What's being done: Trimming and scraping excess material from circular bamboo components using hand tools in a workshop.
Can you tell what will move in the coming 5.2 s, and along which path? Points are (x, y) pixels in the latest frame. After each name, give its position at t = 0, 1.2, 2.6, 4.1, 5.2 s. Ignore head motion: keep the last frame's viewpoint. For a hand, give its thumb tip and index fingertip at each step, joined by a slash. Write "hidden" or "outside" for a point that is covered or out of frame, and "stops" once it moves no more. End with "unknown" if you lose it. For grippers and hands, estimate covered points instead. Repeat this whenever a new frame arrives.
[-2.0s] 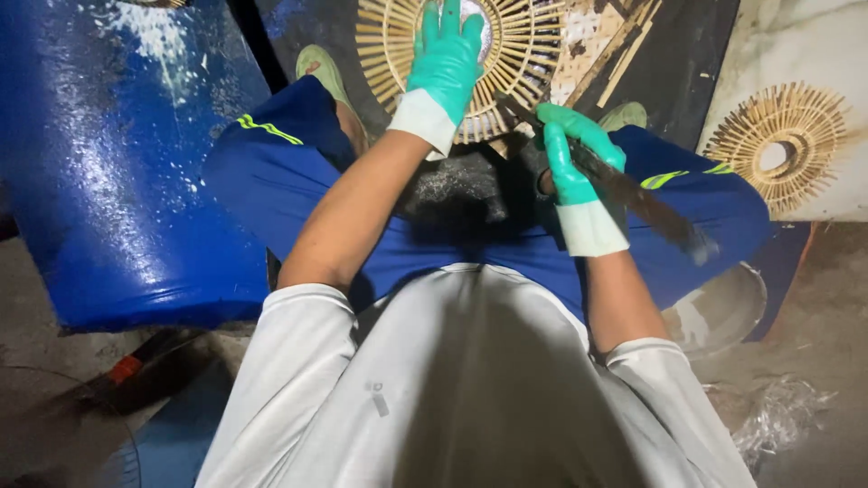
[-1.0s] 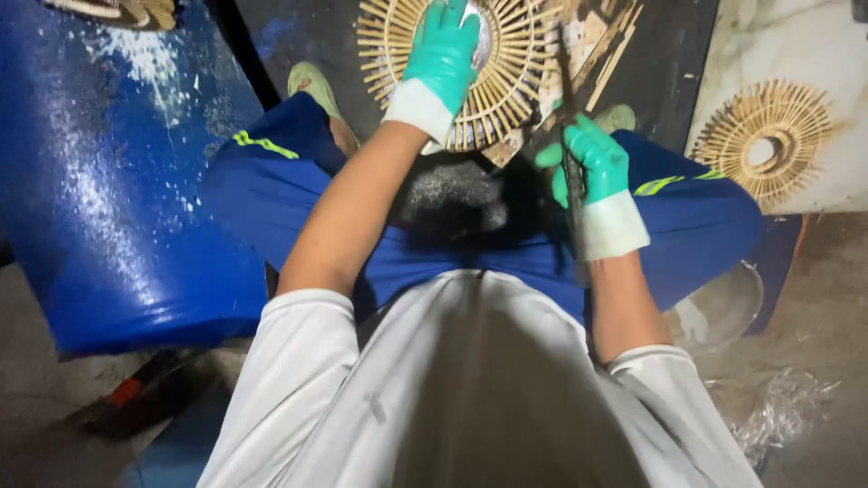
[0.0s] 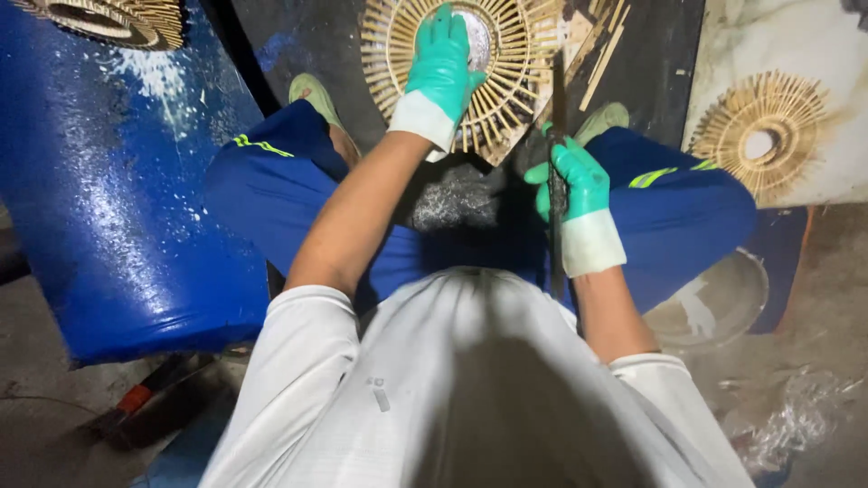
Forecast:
spoked circular bamboo frame: (461, 47) (458, 41) (448, 59) (448, 50) (447, 41)
long dark knife: (557, 169) (553, 171) (548, 171) (546, 23) (545, 17)
thin wooden gauge stick: hidden hidden (528, 127) hidden (558, 116)
round metal turntable mold: (464, 42) (465, 36) (452, 57) (448, 49) (455, 48)
left hand: (476, 69)/(463, 15) (478, 76)/(459, 20) (449, 75)/(459, 33) (395, 51)/(388, 10) (471, 10)/outside
right hand: (555, 146)/(542, 129) (561, 149)/(542, 135) (554, 144)/(533, 133) (522, 22)/(522, 43) (538, 70)/(528, 84)

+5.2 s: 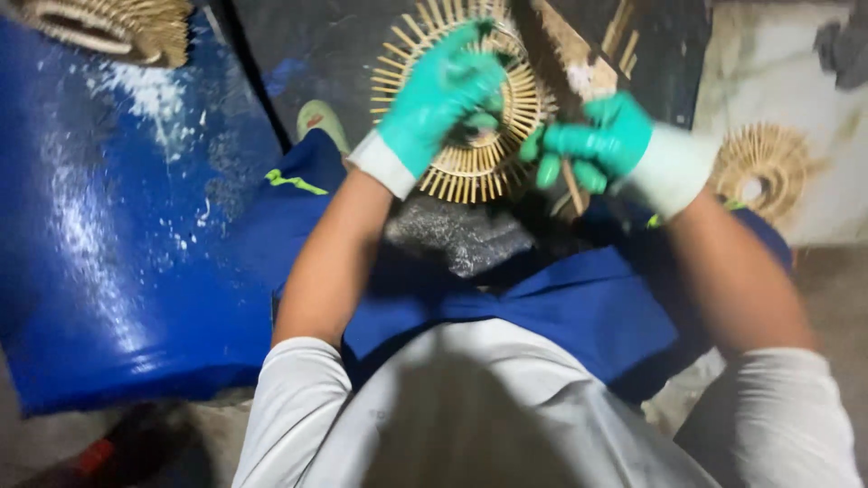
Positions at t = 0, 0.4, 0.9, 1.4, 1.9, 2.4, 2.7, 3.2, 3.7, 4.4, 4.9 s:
long dark knife: (559, 88) (553, 117) (570, 89) (598, 90) (616, 83) (599, 91) (617, 86) (612, 92) (614, 93) (606, 106) (572, 214)
thin wooden gauge stick: (570, 176) (528, 133) (518, 97) (549, 103) (561, 96) (552, 102) (564, 99) (561, 103) (564, 102) (557, 113) (562, 163)
round metal turntable mold: (471, 108) (458, 104) (466, 100) (457, 102) (457, 93) (463, 90) (465, 95) stops
left hand: (491, 77)/(480, 36) (495, 79)/(481, 52) (503, 114)/(480, 76) (469, 130)/(471, 81) (465, 127)/(470, 82) (479, 119)/(462, 65) (471, 124)/(469, 65) (485, 118)/(477, 69) (480, 119)/(482, 54) (463, 114)/(482, 62) (474, 115)/(474, 76)
right hand: (552, 134)/(541, 146) (535, 138)/(517, 144) (545, 103)/(538, 113) (573, 99)/(589, 100) (586, 98)/(602, 98) (578, 104)/(598, 109) (592, 101)/(611, 98) (590, 104)/(611, 106) (591, 102)/(605, 99) (584, 112)/(603, 113) (578, 187)/(543, 208)

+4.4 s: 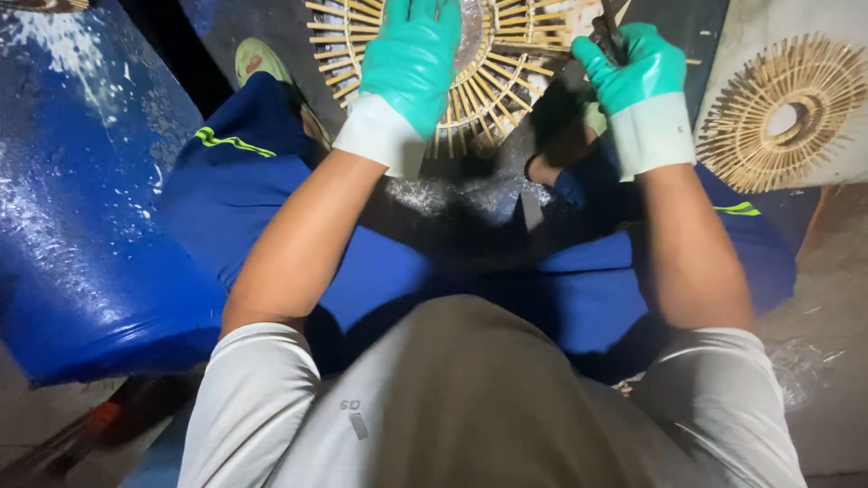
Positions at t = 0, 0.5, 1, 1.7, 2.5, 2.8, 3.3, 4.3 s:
spoked circular bamboo frame: (434, 37) (432, 38) (422, 35) (437, 31) (429, 49) stops
long dark knife: (610, 38) (557, 201) (605, 196) (613, 29) (655, 45) (699, 194) (677, 186) (608, 45)
thin wooden gauge stick: (549, 49) (545, 137) (548, 85) (550, 34) (581, 31) (550, 113) (521, 144) (548, 43)
round metal turntable mold: (445, 30) (440, 31) (432, 28) (443, 25) (440, 44) stops
left hand: (429, 61)/outside (444, 58)/(440, 6) (436, 48)/(444, 15) (463, 65)/outside (460, 68)/(449, 15) (453, 64)/(456, 26) (449, 76)/(456, 34) (448, 86)/(444, 13)
right hand: (583, 47)/(606, 47) (565, 169)/(523, 192) (604, 135)/(572, 152) (586, 34)/(621, 39) (618, 31)/(627, 36) (598, 136)/(594, 109) (560, 138)/(554, 131) (584, 46)/(614, 26)

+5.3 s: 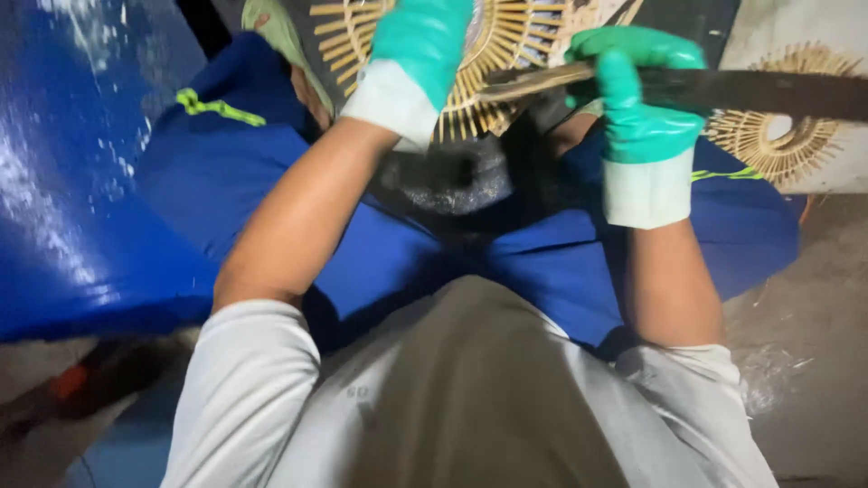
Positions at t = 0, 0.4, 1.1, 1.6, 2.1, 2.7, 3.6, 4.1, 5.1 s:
spoked circular bamboo frame: (438, 23) (431, 24) (448, 16) (441, 13) (435, 17) (447, 14) (444, 20) (460, 23) (462, 18)
long dark knife: (712, 89) (713, 83) (633, 33) (718, 49) (730, 64) (638, 26) (731, 56) (670, 22) (588, 174)
thin wooden gauge stick: (549, 80) (539, 78) (563, 25) (554, 44) (547, 53) (566, 20) (568, 50) (590, 18) hidden
round metal turntable mold: (448, 18) (442, 20) (458, 10) (453, 7) (446, 12) (458, 7) (451, 11) (474, 19) (473, 17)
left hand: (436, 43)/outside (441, 37)/(458, 2) (445, 40)/outside (439, 48)/outside (435, 49)/outside (443, 30)/outside (449, 45)/outside (469, 46)/outside (483, 52)/outside
right hand: (598, 52)/(595, 44) (592, 53)/(595, 42) (593, 34)/(607, 25) (626, 25)/(649, 9) (614, 41)/(614, 27) (602, 23)/(616, 23) (635, 31)/(649, 22) (630, 14)/(646, 12) (597, 130)/(540, 143)

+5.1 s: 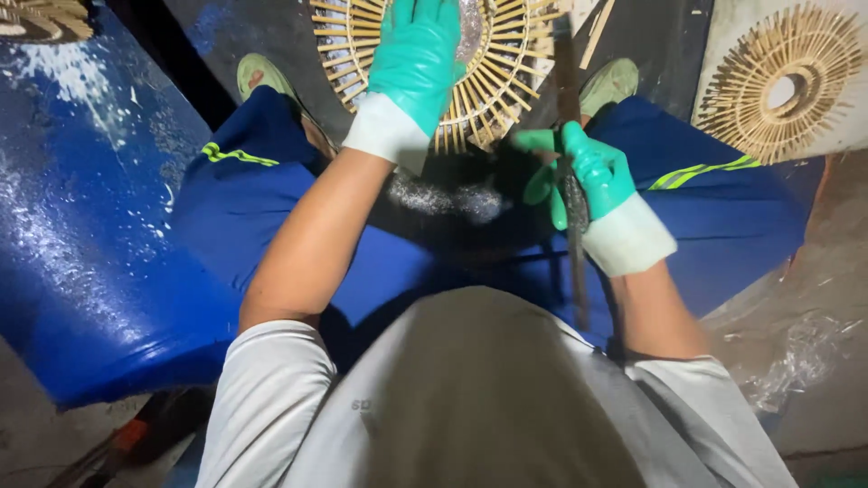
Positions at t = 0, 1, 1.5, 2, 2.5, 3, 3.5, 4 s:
spoked circular bamboo frame: (434, 30) (438, 40) (429, 40) (428, 41) (428, 45) (422, 43) (424, 50) (418, 48)
long dark knife: (572, 169) (609, 37) (593, 120) (562, 191) (615, 44) (624, 14) (572, 44) (729, 46)
thin wooden gauge stick: hidden (553, 21) (558, 58) (539, 168) (567, 46) (557, 41) (532, 60) (618, 221)
round metal turntable mold: (445, 27) (447, 36) (440, 38) (434, 38) (438, 40) (431, 39) (432, 45) (423, 43)
left hand: (460, 59)/outside (461, 76)/outside (447, 69)/(443, 0) (450, 70)/outside (451, 84)/(430, 5) (426, 62)/(432, 14) (440, 78)/(430, 15) (431, 68)/(427, 12)
right hand: (575, 125)/(522, 144) (583, 16)/(603, 8) (597, 55)/(589, 64) (555, 146)/(516, 160) (601, 21)/(624, 4) (584, 17)/outside (552, 24)/outside (604, 37)/(638, 8)

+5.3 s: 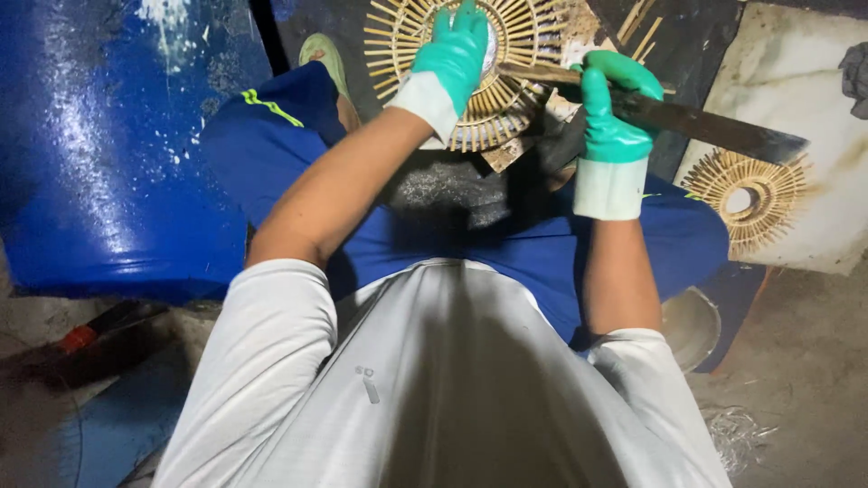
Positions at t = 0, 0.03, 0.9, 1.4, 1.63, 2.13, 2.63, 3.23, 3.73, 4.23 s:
spoked circular bamboo frame: (464, 49) (463, 48) (481, 46) (480, 55) (477, 61) (474, 67) (472, 54) (469, 32) (471, 21) outside
long dark knife: (671, 118) (666, 111) (729, 65) (580, 105) (582, 67) stops
thin wooden gauge stick: (553, 75) (550, 71) (678, 17) (597, 43) (538, 62) stops
round metal turntable mold: (467, 45) (466, 44) (480, 45) (478, 59) (478, 62) (476, 67) (472, 54) (482, 31) stops
left hand: (469, 56)/(482, 21) (468, 55)/(481, 19) (429, 49)/(422, 7) (457, 46)/(442, 2) (445, 33)/(444, 10) (443, 37)/(448, 22) (421, 42)/(429, 24) (433, 119)/(451, 59) (420, 111)/(459, 68) (451, 77)/(498, 32)
right hand: (588, 74)/(602, 61) (588, 73)/(603, 61) (698, 43)/(694, 73) (574, 89)/(587, 87) (571, 34)/(586, 53) (471, 18)/(502, 15) outside/(554, 4) (638, 44)/(646, 50) (700, 107)/(720, 92) (787, 176)/(824, 146)

